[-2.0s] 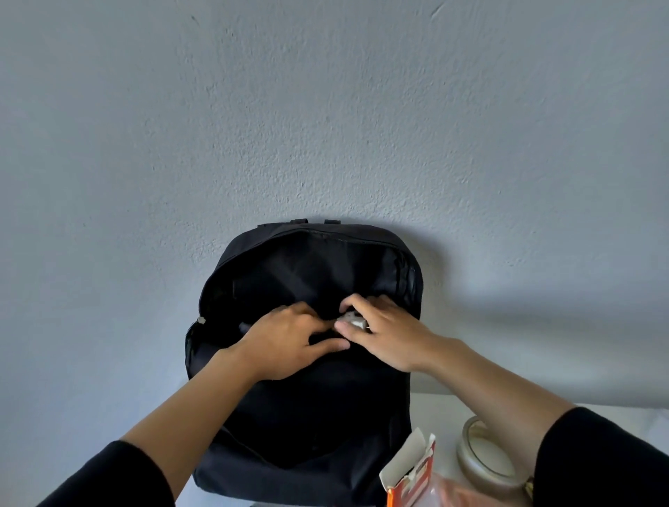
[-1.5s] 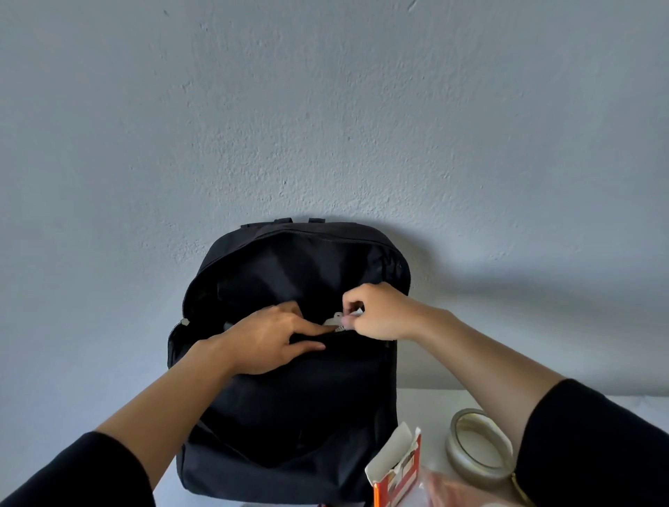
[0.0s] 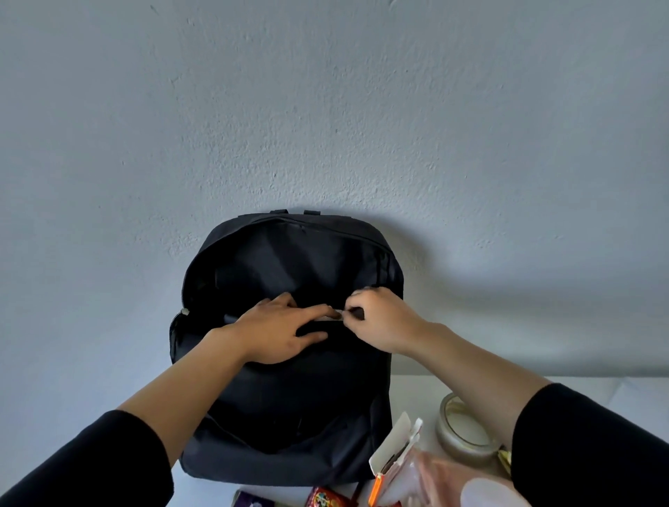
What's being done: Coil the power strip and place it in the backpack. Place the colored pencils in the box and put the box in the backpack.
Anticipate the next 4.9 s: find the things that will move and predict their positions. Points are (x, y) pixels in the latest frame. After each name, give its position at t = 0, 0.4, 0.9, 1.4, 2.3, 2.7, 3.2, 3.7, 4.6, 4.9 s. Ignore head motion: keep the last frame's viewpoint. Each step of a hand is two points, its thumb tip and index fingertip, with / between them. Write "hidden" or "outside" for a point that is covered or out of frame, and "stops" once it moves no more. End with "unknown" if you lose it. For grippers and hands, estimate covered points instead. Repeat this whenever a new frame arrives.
power strip with white cord: (334, 315) (337, 312) (337, 313) (294, 292) stops
red colored pencil box: (393, 464) (393, 464) (393, 464) (393, 464) (403, 454) (363, 458) (375, 447) (477, 449) (521, 445) (518, 453)
left hand: (326, 329)/(340, 307) (326, 324)/(334, 301) (324, 331)/(321, 311) (342, 384)/(348, 373) (406, 465)/(412, 460) (368, 457)/(376, 432) (380, 443)/(382, 420) (496, 446)/(493, 428) (598, 486)/(583, 432) outside/(601, 420)
right hand: (342, 311)/(351, 324) (344, 310)/(357, 325) (349, 316)/(356, 318) (388, 341)/(380, 344) (430, 441)/(430, 445) (405, 439)/(397, 432) (458, 424)/(456, 434) (635, 468)/(629, 454) outside (643, 407)/(638, 409)

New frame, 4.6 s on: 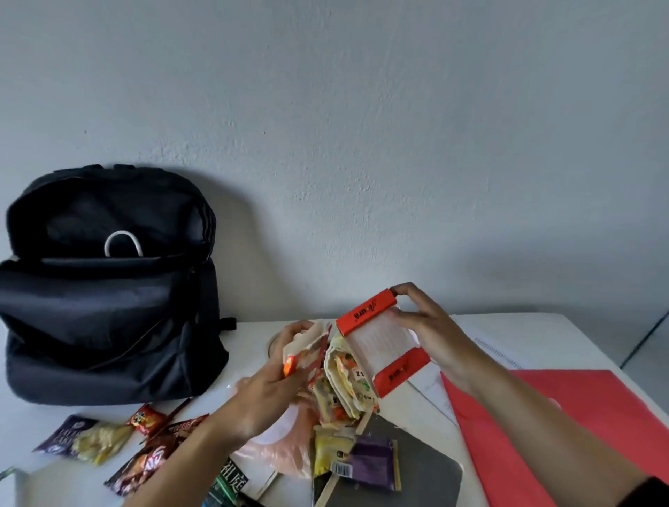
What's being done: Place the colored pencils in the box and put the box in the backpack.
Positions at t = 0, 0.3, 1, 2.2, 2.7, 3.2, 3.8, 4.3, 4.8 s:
red colored pencil box: (303, 358) (274, 357) (159, 391) (18, 436) (28, 457) (31, 454) (47, 462) (37, 460) (53, 480)
cardboard inner tray with red flaps: (383, 343) (350, 351) (192, 387) (4, 356) (15, 373) outside (9, 388) outside (25, 404)
brown pencil: (178, 410) (178, 410) (178, 410) (178, 410) (178, 410) (162, 387) (137, 352) (122, 360) (125, 401)
left hand: (310, 371)/(316, 335) (303, 394)/(297, 318) (190, 451)/(187, 331) (34, 393)/(70, 371) (36, 405)/(69, 400) (24, 406)/outside (58, 404)/(56, 351) (44, 389)/(50, 345) (61, 402)/(70, 366)
right hand: (390, 312)/(383, 306) (338, 308)/(329, 309) (192, 351)/(187, 335) (66, 330)/(66, 307) (83, 332)/(83, 343) (173, 410)/(161, 414) (124, 341)/(133, 331) (107, 342)/(122, 331) (100, 402)/(105, 389)

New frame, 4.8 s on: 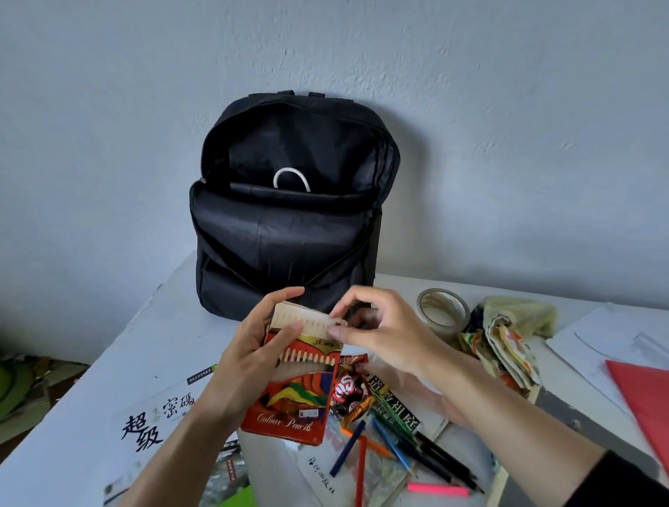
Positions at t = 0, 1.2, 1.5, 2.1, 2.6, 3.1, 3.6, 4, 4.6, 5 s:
red colored pencil box: (293, 388) (293, 408) (305, 410) (315, 404) (295, 401) (290, 408) (294, 412) (295, 409) (281, 424) (272, 423)
cardboard inner tray with red flaps: (305, 322) (306, 342) (318, 342) (328, 334) (307, 328) (307, 338) (311, 344) (313, 340) (297, 351) (293, 351)
green pencil: (393, 414) (393, 414) (396, 406) (362, 322) (339, 325) (332, 355) (336, 360) (338, 358) (324, 370) (316, 370)
yellow pencil: (366, 406) (366, 406) (366, 406) (366, 406) (366, 406) (366, 406) (363, 361) (351, 324) (317, 368) (313, 367)
left hand: (298, 323)/(304, 292) (301, 348)/(304, 326) (312, 349)/(316, 328) (323, 341)/(329, 316) (304, 335)/(309, 309) (302, 343)/(306, 321) (303, 346)/(308, 322) (308, 346)/(313, 320) (294, 359)/(295, 329) (290, 361)/(293, 335)
right hand: (330, 330)/(333, 319) (378, 397)/(390, 394) (384, 400)/(398, 398) (372, 312)/(349, 315) (323, 342)/(333, 321) (380, 351)/(369, 352) (389, 357)/(384, 358) (367, 298)/(364, 305) (343, 338)/(348, 344) (362, 425)/(355, 415)

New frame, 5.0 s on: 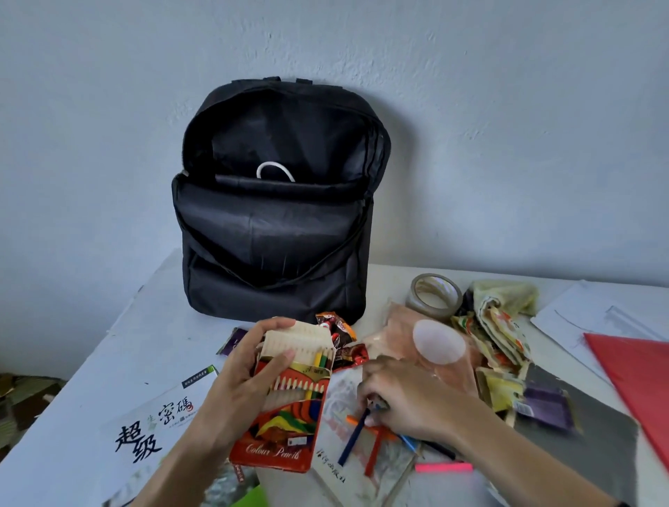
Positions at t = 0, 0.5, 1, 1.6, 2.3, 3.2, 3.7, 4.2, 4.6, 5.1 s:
red colored pencil box: (281, 417) (285, 419) (304, 423) (292, 420) (278, 399) (274, 422) (306, 434) (315, 443) (280, 479) (280, 489)
cardboard inner tray with red flaps: (297, 344) (298, 347) (311, 342) (301, 345) (289, 332) (293, 346) (318, 354) (315, 362) (285, 397) (294, 401)
green pencil: (323, 361) (325, 363) (346, 359) (331, 358) (317, 344) (320, 365) (354, 370) (335, 392) (321, 410) hidden
yellow pencil: (318, 359) (318, 363) (339, 357) (325, 357) (311, 343) (315, 364) (347, 369) (327, 392) (313, 409) (319, 417)
dark blue pencil: (353, 437) (350, 337) (332, 342) (318, 357) (304, 343) (310, 362) (339, 367) (319, 390) (304, 407) (311, 415)
orange pencil: (372, 429) (372, 429) (372, 429) (372, 429) (357, 381) (322, 336) (337, 344) (339, 374) (299, 407) (303, 414)
red pencil: (374, 454) (374, 454) (374, 454) (374, 454) (374, 454) (374, 454) (374, 454) (374, 454) (356, 436) (342, 346)
left hand: (294, 354)/(296, 327) (295, 358)/(299, 331) (308, 350)/(312, 321) (295, 353)/(297, 325) (286, 340)/(288, 313) (291, 353)/(294, 324) (318, 363)/(321, 330) (314, 366)/(319, 338) (279, 401)/(286, 374) (277, 396)/(290, 371)
right hand: (367, 413)/(359, 403) (368, 322)/(365, 320) (329, 319)/(330, 322) (343, 325)/(351, 335) (340, 361)/(349, 363) (337, 320)/(333, 312) (331, 334)/(345, 313) (327, 356)/(331, 357) (366, 411)/(344, 404) (357, 342)/(352, 341)

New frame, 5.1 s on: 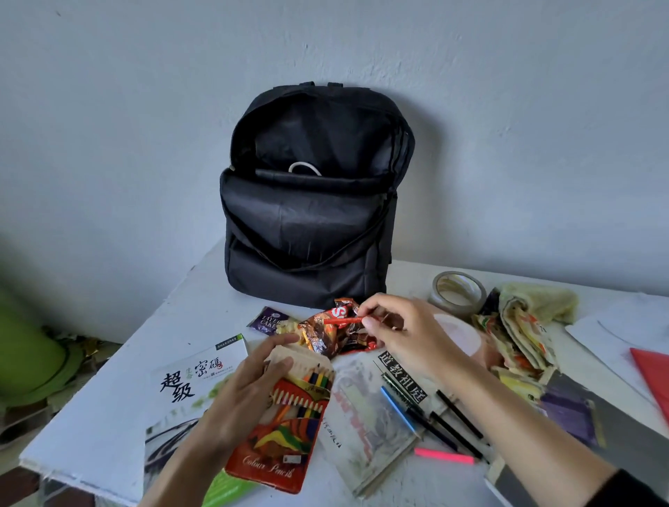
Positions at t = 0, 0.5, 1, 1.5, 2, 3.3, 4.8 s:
red colored pencil box: (280, 435) (303, 419) (307, 407) (309, 414) (317, 415) (343, 396) (347, 407)
cardboard inner tray with red flaps: (300, 365) (322, 349) (322, 336) (325, 345) (332, 347) (364, 328) (363, 338)
yellow pencil: (320, 381) (343, 372) (344, 368) (345, 363) (353, 366) (383, 348) (389, 359)
dark blue pencil: (314, 378) (337, 370) (338, 366) (338, 362) (347, 364) (377, 346) (383, 357)
orange pencil: (307, 376) (331, 366) (334, 363) (336, 360) (345, 363) (376, 343) (381, 354)
red pencil: (346, 320) (330, 344) (333, 351) (330, 359) (339, 362) (371, 340) (376, 353)
light blue pencil: (398, 411) (398, 411) (398, 411) (398, 411) (395, 391) (376, 304) (372, 350)
left hand: (286, 358)/(300, 339) (312, 344)/(326, 322) (318, 337)/(328, 315) (311, 349)/(318, 329) (319, 348)/(325, 330) (342, 319)/(358, 300) (361, 358)/(365, 314)
right hand: (363, 321)/(359, 319) (325, 330)/(328, 326) (334, 336)/(332, 335) (388, 378)/(394, 377) (383, 380)/(389, 384) (370, 285)/(377, 303) (363, 331)/(384, 326)

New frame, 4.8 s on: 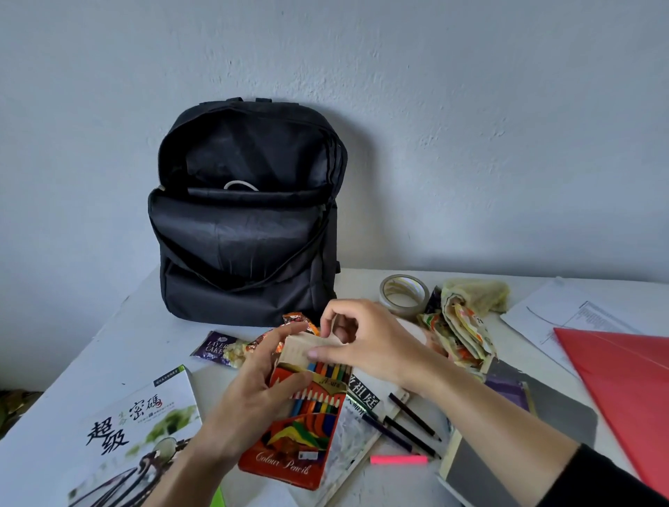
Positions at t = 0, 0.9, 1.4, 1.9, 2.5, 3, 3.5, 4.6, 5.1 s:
red colored pencil box: (295, 429) (281, 431) (300, 430) (294, 443) (280, 414) (280, 413) (296, 409) (306, 399) (312, 398)
cardboard inner tray with red flaps: (308, 353) (291, 362) (312, 359) (297, 368) (292, 342) (293, 344) (311, 338) (314, 325) (320, 321)
green pencil: hidden (318, 375) hidden hidden (320, 360) (320, 360) hidden hidden hidden
yellow pencil: (336, 371) (312, 374) (335, 376) (326, 369) (314, 359) (315, 359) (334, 356) (345, 345) hidden
dark blue pencil: (329, 370) (307, 374) (329, 375) (320, 368) (308, 358) (309, 358) (329, 355) (339, 343) hidden
orange pencil: (323, 369) (300, 373) (324, 373) (314, 366) (302, 358) (303, 357) (324, 353) (333, 341) hidden
red pencil: (318, 368) (318, 370) (319, 372) (309, 364) (297, 356) (298, 356) (318, 351) (328, 339) hidden
light blue pencil: (311, 366) (312, 369) (313, 370) (303, 364) (290, 357) (292, 357) (312, 351) (322, 338) hidden
dark green pencil: (363, 406) (346, 319) (327, 328) (301, 370) (279, 361) (283, 359) (303, 351) (316, 337) hidden
dark purple pencil: (387, 433) (387, 433) (387, 433) (387, 433) (387, 433) (371, 383) (322, 326) (317, 316) (326, 335)
left hand: (308, 375)/(308, 328) (295, 374)/(287, 351) (315, 381)/(307, 339) (307, 385)/(300, 337) (291, 366)/(284, 327) (293, 364)/(286, 327) (312, 360)/(306, 318) (322, 347)/(308, 297) (326, 346)/(312, 294)
right hand: (307, 347)/(328, 339) (347, 325)/(343, 327) (322, 316)/(322, 332) (300, 344)/(313, 368) (355, 398)/(365, 394) (350, 357)/(352, 362) (334, 322)/(322, 318) (292, 311)/(339, 313) (296, 331)/(317, 314)

